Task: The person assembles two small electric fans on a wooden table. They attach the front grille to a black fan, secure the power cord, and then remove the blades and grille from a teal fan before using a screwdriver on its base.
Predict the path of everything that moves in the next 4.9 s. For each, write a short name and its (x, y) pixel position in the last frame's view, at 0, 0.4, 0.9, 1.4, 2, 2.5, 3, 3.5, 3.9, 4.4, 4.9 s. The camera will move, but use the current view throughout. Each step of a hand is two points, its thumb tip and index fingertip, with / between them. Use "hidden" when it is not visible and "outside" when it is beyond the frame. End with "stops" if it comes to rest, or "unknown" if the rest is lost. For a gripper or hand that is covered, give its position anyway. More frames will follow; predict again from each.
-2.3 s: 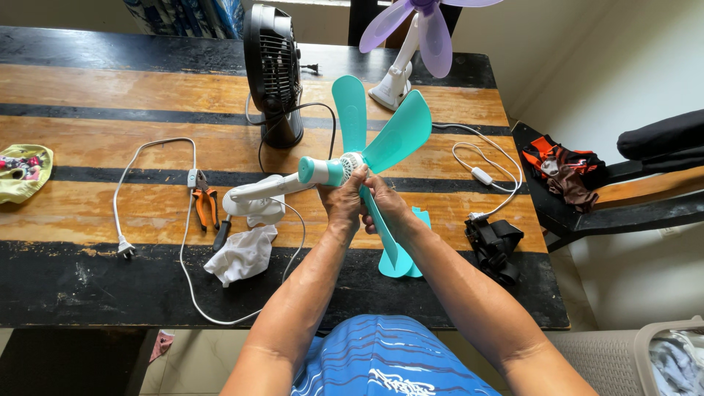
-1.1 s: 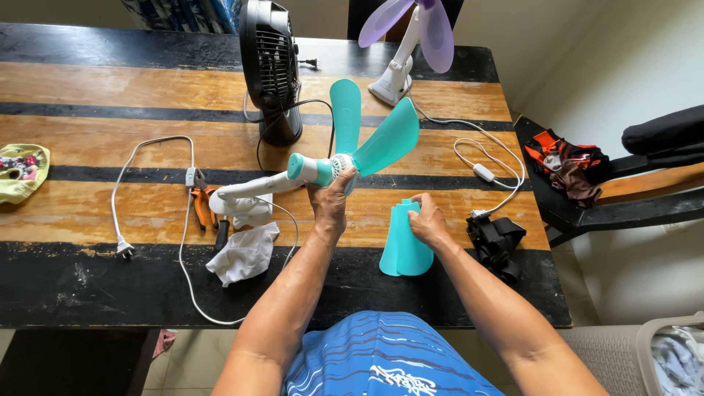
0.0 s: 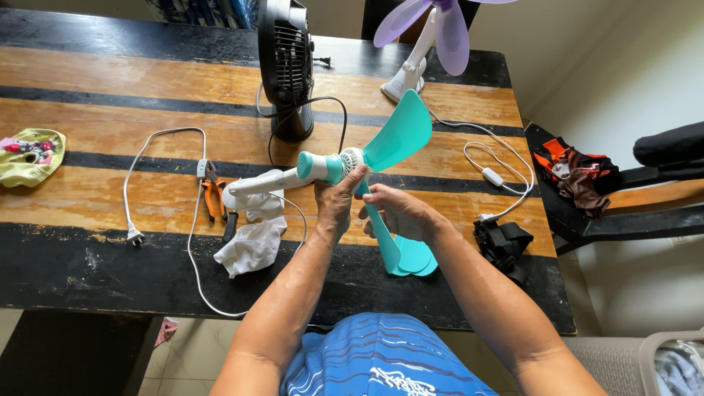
teal and white clip fan: (297, 177) (302, 176) (298, 178) (307, 176) (311, 173) (312, 172) (310, 174) (311, 174) (308, 169) (295, 170) (298, 180)
teal fan blade: (381, 232) (386, 235) (382, 235) (390, 234) (392, 231) (390, 230) (390, 229) (390, 228) (392, 242) (417, 228) (413, 238)
teal fan blade: (400, 133) (409, 139) (405, 134) (416, 139) (420, 144) (424, 142) (420, 137) (420, 137) (411, 129) (397, 139) (403, 179)
left hand: (361, 168)/(354, 163) (368, 171)/(362, 167) (367, 168)/(361, 168) (375, 168)/(359, 164) (378, 168)/(359, 159) (381, 166)/(364, 162) (380, 165)/(366, 164) (380, 165)/(355, 161) (372, 155)/(345, 152) (359, 163)/(332, 155) (364, 185)/(335, 164)
right hand: (369, 191)/(359, 197) (372, 178)/(359, 197) (371, 177)/(358, 197) (379, 178)/(375, 200) (381, 179)/(375, 199) (386, 175)/(375, 198) (383, 175)/(377, 199) (383, 177)/(376, 197) (375, 188)/(369, 195) (425, 196)/(427, 189) (407, 169)/(398, 186)

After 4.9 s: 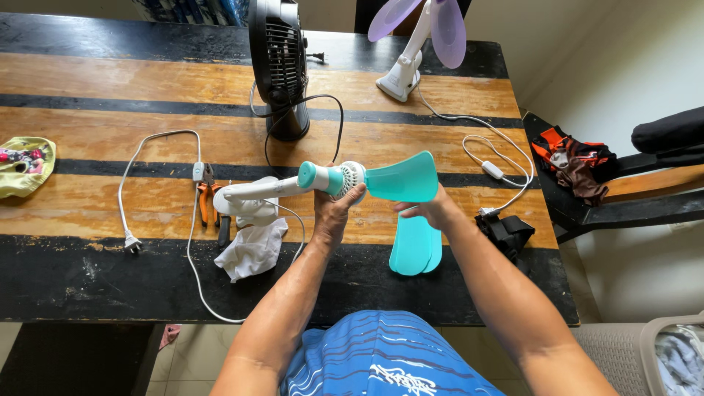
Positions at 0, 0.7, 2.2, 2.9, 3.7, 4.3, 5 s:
teal and white clip fan: (296, 185) (293, 175) (306, 171) (304, 169) (308, 168) (308, 167) (281, 164)
teal fan blade: (403, 179) (365, 225) (383, 225) (386, 221) (387, 218) (387, 218) (404, 231)
left hand: (363, 188)/(333, 167) (360, 159)/(339, 157) (375, 154)/(365, 155) (373, 149)/(352, 147) (375, 145)/(354, 144) (375, 144)/(363, 146) (343, 137)/(314, 136)
right hand: (406, 169)/(397, 186) (358, 203)/(358, 184) (378, 165)/(367, 188) (377, 162)/(371, 188) (379, 158)/(372, 185) (378, 158)/(375, 186) (392, 179)/(395, 184)

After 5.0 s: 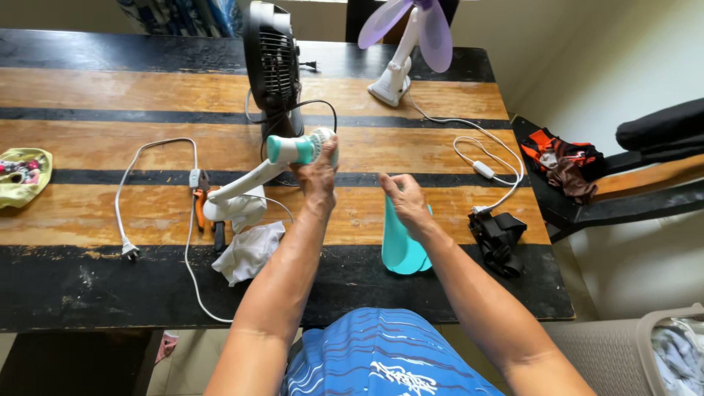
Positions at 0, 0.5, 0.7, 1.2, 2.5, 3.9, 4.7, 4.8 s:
teal and white clip fan: (272, 168) (288, 168) (288, 171) (304, 187) (308, 175) (297, 158) (272, 177) (274, 182)
teal fan blade: (395, 229) (408, 232) (408, 247) stops
left hand: (332, 140)/(304, 140) (341, 151)/(331, 141) (338, 155)/(334, 147) (350, 183)/(350, 172) (319, 183)/(309, 168) (307, 163)/(304, 144) (270, 168)/(274, 168) (277, 173)/(277, 175)
right hand: (382, 179)/(385, 185) (409, 203)/(411, 194) (402, 200)/(410, 183) (367, 172)/(351, 173) (373, 175)/(360, 153) (378, 136)/(358, 160) (341, 222)/(345, 175) (343, 212)/(345, 183)

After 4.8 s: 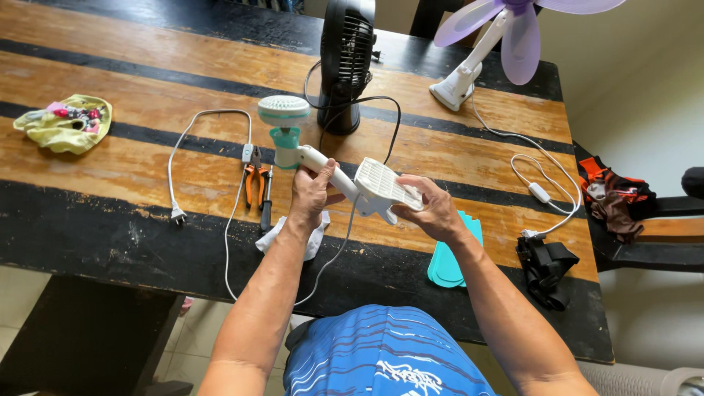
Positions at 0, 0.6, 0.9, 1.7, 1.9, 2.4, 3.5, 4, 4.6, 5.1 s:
teal and white clip fan: (328, 169) (334, 170) (357, 170) (389, 167) (390, 167) (391, 174) (402, 171) (396, 173) (409, 164) (425, 152)
left hand: (332, 161)/(330, 162) (344, 163)/(339, 163) (362, 164)/(363, 161) (254, 150)/(252, 148) (243, 132)/(235, 132) (310, 122)/(304, 83) (408, 173)/(409, 159) (404, 184)/(409, 154) (404, 167)/(412, 137) (388, 160)/(398, 149)
right hand: (393, 211)/(397, 182) (407, 215)/(392, 193) (395, 216)/(391, 190) (414, 190)/(416, 166) (414, 194)/(419, 167) (415, 219)/(422, 185) (463, 225)/(445, 198) (449, 222)/(431, 198) (437, 221)/(443, 177) (453, 207)/(450, 184)

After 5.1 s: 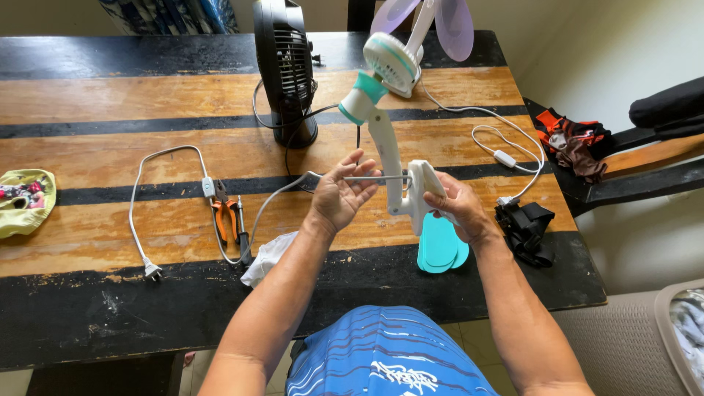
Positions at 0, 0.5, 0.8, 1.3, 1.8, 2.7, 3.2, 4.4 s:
teal and white clip fan: (388, 150) (389, 153) (397, 148) (394, 150) (372, 172) (342, 188) (338, 192) (337, 205)
left hand: (354, 165)/(361, 151) (364, 170)/(367, 159) (343, 167)/(358, 166) (357, 166)/(371, 167) (374, 163)/(382, 165) (354, 184)/(344, 184) (359, 200)/(344, 183) (364, 212)/(363, 208)
right hand: (427, 199)/(420, 175) (432, 197)/(420, 176) (449, 192)/(437, 162) (450, 197)/(442, 154) (466, 181)/(421, 172) (416, 193)/(403, 196) (390, 226)/(414, 191) (392, 221)/(409, 190)

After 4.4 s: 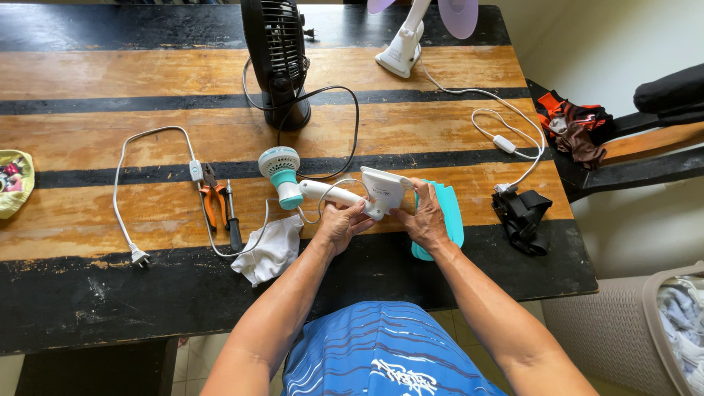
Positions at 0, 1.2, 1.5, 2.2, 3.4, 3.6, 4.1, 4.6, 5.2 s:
teal and white clip fan: (333, 195) (328, 200) (324, 200) (319, 198) (319, 198) (319, 198) (336, 195) (318, 186) (303, 178)
black-handled screwdriver: (233, 219) (233, 219) (233, 219) (235, 215) (335, 187) (354, 182) (372, 169) (414, 171) (392, 182)
left hand: (362, 202)/(360, 197) (350, 205)/(355, 207) (353, 207)/(355, 208) (259, 209)/(248, 203) (346, 191)/(341, 179) (364, 187)/(359, 175) (378, 205)/(378, 204) (351, 186)/(354, 184) (343, 191)/(333, 185)
right hand: (390, 211)/(408, 180) (396, 204)/(399, 170) (378, 188)/(389, 172) (353, 191)/(341, 181) (353, 210)/(354, 185) (361, 204)/(359, 174) (378, 184)/(386, 167) (433, 168)/(429, 165) (408, 169)/(405, 171)

